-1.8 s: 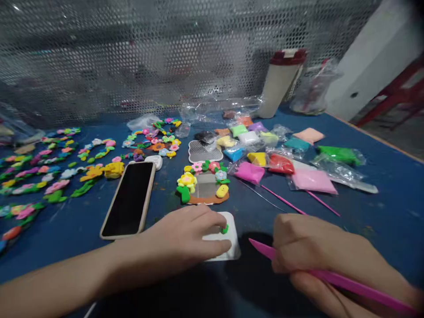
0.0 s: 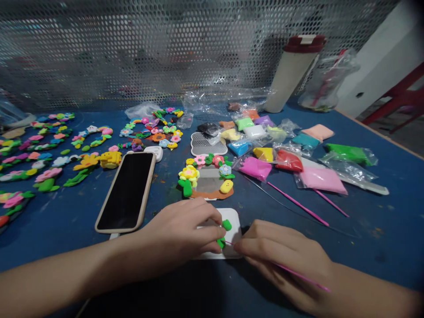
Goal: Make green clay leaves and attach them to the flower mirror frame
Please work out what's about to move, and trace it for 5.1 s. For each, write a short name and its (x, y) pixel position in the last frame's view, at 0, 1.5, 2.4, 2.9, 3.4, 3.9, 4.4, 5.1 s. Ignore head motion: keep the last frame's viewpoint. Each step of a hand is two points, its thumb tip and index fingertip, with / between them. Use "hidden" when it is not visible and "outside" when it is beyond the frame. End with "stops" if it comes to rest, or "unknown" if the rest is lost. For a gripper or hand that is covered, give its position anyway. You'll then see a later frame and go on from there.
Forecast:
pink plastic clay knife: (282, 267) (282, 250) (246, 226) (253, 223) (256, 224) (261, 214) (262, 204) (260, 207)
small green clay piece: (221, 243) (217, 229) (219, 229) (219, 232) (222, 236) (222, 234) (222, 236) (215, 221)
small green clay piece: (227, 225) (227, 225) (228, 230) (229, 233) (230, 232) (234, 221) (241, 208) (242, 212)
left hand: (219, 243)/(223, 234) (226, 247)/(215, 228) (216, 230)/(215, 226) (221, 233)/(212, 231) (225, 243)/(216, 240) (219, 235)/(215, 239) (217, 232)/(211, 241) (215, 222)/(209, 225)
right hand: (252, 255)/(229, 258) (258, 244)/(239, 250) (234, 231)/(220, 226) (232, 235)/(235, 235) (234, 235)/(235, 233) (242, 222)/(240, 223) (248, 210)/(241, 209) (255, 214)/(237, 214)

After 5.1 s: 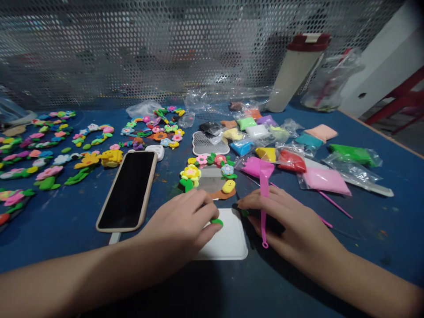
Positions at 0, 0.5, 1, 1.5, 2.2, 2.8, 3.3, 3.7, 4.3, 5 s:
pink plastic clay knife: (264, 208) (270, 205) (268, 209) (303, 229) (276, 248) (278, 255) (271, 256) (273, 258) (268, 259) (270, 263)
small green clay piece: (217, 222) (218, 223) (219, 224) (220, 226) (219, 225) (221, 227) (221, 226) (220, 227) (219, 226) (222, 229)
left hand: (218, 222)/(211, 225) (215, 223)/(214, 223) (221, 228)/(221, 235) (213, 221)/(221, 220) (214, 223)/(218, 222) (215, 222)/(217, 222) (215, 221)/(216, 223) (215, 220)/(214, 222) (217, 228)/(219, 221) (215, 224)/(211, 227)
right hand: (258, 215)/(240, 214) (269, 209)/(249, 205) (264, 211)/(246, 210) (268, 219)/(246, 209) (249, 239)/(236, 246) (251, 243)/(240, 253) (243, 244)/(232, 250) (248, 245)/(234, 254) (240, 243)/(227, 248) (242, 244)/(228, 254)

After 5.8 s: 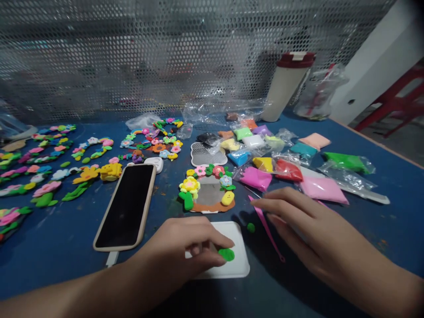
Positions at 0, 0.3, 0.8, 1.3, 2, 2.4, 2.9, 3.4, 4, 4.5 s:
small green clay piece: (227, 254) (223, 251) (244, 196) (242, 190) (249, 181) (247, 185) (243, 179) (241, 185) (241, 181) (249, 175)
left hand: (222, 260)/(231, 253) (223, 257)/(227, 234) (211, 230)/(221, 224) (214, 236)/(218, 244) (212, 229)/(215, 237) (186, 188)/(183, 189) (183, 181)/(180, 180) (176, 170)/(185, 164) (177, 170)/(182, 158) (182, 164)/(185, 157)
right hand: (277, 217)/(252, 210) (222, 250)/(217, 239) (244, 192)/(243, 200) (242, 185)/(248, 190) (248, 184)/(243, 183) (247, 188)/(242, 184) (245, 182)/(241, 181) (243, 187)/(239, 184) (238, 182)/(238, 182) (248, 175)/(250, 174)

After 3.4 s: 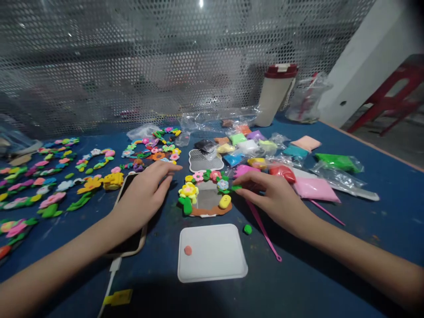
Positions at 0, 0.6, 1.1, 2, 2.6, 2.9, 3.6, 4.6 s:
small green clay piece: (236, 188) (236, 184) (242, 179) (240, 191) (234, 208) (215, 155) (203, 163) (203, 176)
mirror with clay flower frame: (207, 193) (207, 193) (210, 195) (211, 195) (206, 194) (199, 190) (198, 218) (198, 220)
left hand: (175, 176)/(183, 170) (176, 177)/(180, 165) (180, 171)/(184, 164) (183, 159)/(197, 157) (191, 185)/(197, 167) (179, 174)/(182, 162) (183, 195)/(199, 168) (183, 196)/(199, 169)
right hand: (238, 190)/(235, 187) (233, 185)/(233, 185) (241, 178)/(243, 177) (238, 190)/(238, 190) (230, 210)/(230, 207) (214, 157)/(211, 157) (202, 167)/(200, 166) (201, 171)/(200, 175)

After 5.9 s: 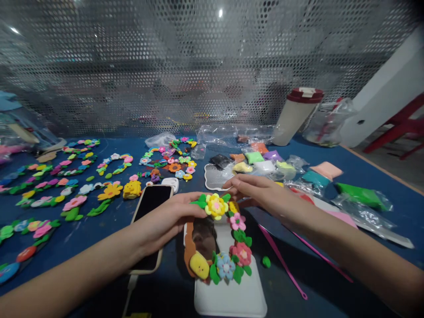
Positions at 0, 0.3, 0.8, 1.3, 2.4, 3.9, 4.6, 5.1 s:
small green clay piece: (266, 261) (266, 261) (266, 261) (266, 261) (266, 261) (266, 261) (266, 259) (239, 281)
mirror with clay flower frame: (217, 238) (214, 200) (213, 192) (217, 206) (217, 205) (218, 214) stops
left hand: (213, 216)/(223, 199) (200, 192)/(200, 173) (205, 192)/(201, 176) (205, 190)/(204, 192) (200, 187)/(193, 192) (195, 178)/(201, 181) (232, 312)/(238, 305) outside/(231, 293)
right hand: (228, 184)/(223, 192) (231, 179)/(229, 191) (230, 190)/(228, 182) (234, 203)/(231, 191) (229, 201)/(229, 192) (227, 200)/(226, 184) (266, 258)/(266, 270) (250, 287)/(230, 280)

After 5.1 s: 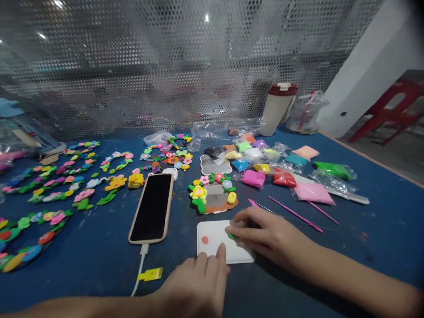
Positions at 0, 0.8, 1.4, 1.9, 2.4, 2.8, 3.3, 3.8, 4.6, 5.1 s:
left hand: (222, 266)/(225, 243) (225, 265)/(223, 244) (222, 259)/(223, 242) (222, 254)/(222, 245) (220, 254)/(223, 240) (222, 254)/(221, 241) (228, 258)/(225, 245) (226, 256)/(227, 240) stops
right hand: (239, 237)/(224, 235) (242, 248)/(223, 241) (234, 238)/(225, 240) (228, 234)/(217, 231) (239, 243)/(222, 232) (239, 241)/(223, 235) (244, 236)/(229, 229) (239, 235)/(225, 222) (236, 226)/(231, 228) (237, 229)/(237, 226)

